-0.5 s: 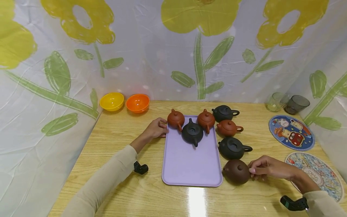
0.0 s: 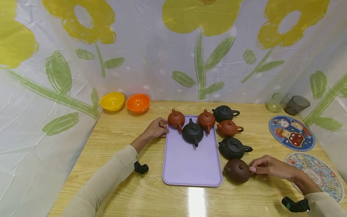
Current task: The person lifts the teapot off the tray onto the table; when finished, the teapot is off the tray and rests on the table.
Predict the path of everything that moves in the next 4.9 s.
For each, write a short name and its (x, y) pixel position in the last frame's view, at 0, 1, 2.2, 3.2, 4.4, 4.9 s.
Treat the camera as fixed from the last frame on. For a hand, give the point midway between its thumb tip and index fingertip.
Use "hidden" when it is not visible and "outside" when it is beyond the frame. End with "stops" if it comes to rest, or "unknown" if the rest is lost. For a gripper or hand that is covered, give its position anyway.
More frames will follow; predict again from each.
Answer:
right hand: (246, 171) (245, 150) (201, 136) (192, 144) (193, 143) (194, 139)

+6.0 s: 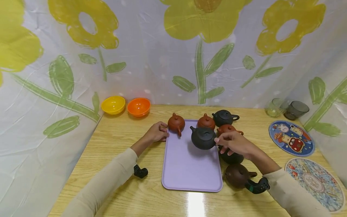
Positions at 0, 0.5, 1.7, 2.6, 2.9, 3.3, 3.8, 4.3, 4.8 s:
black clay teapot: (203, 138) (217, 135) (252, 123) (250, 128) stops
right hand: (210, 142) (227, 138) (258, 124) (256, 128) (256, 129) (256, 129) (259, 121) (238, 115) (205, 122)

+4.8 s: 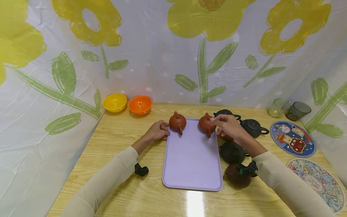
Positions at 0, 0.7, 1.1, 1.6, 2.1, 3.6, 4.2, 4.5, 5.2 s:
red clay teapot: (178, 122) (178, 122) (178, 122) (177, 122) (177, 122) (201, 127) (223, 132) (235, 135) (259, 140)
right hand: (206, 121) (182, 125) (178, 128) (176, 130) (175, 129) (207, 133) (230, 138) (245, 141) (267, 146)

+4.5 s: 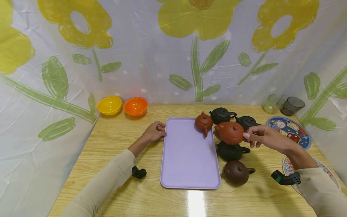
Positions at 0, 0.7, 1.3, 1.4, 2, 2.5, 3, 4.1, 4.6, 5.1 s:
red clay teapot: (231, 133) (254, 137) (254, 142) (254, 142) (252, 142) (254, 140) stops
right hand: (241, 139) (263, 143) (262, 146) (262, 147) (261, 147) (261, 143) (256, 130) (207, 118) (204, 115) (198, 117)

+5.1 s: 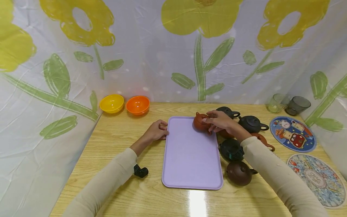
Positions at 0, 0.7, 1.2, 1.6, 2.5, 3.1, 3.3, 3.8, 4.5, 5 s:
red clay teapot: (202, 122) (202, 122) (201, 122) (198, 123) (197, 122) (198, 122) (200, 119) (207, 118) (218, 129) (231, 135)
right hand: (201, 116) (203, 128) (203, 130) (201, 129) (199, 126) (201, 124) (204, 123) (212, 122) (225, 132) (240, 140)

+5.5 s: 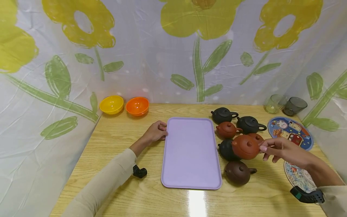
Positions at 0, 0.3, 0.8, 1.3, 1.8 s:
red clay teapot: (246, 146) (255, 153) (262, 159) (262, 161) (261, 162)
right hand: (255, 149) (265, 156) (271, 162) (271, 165) (270, 166)

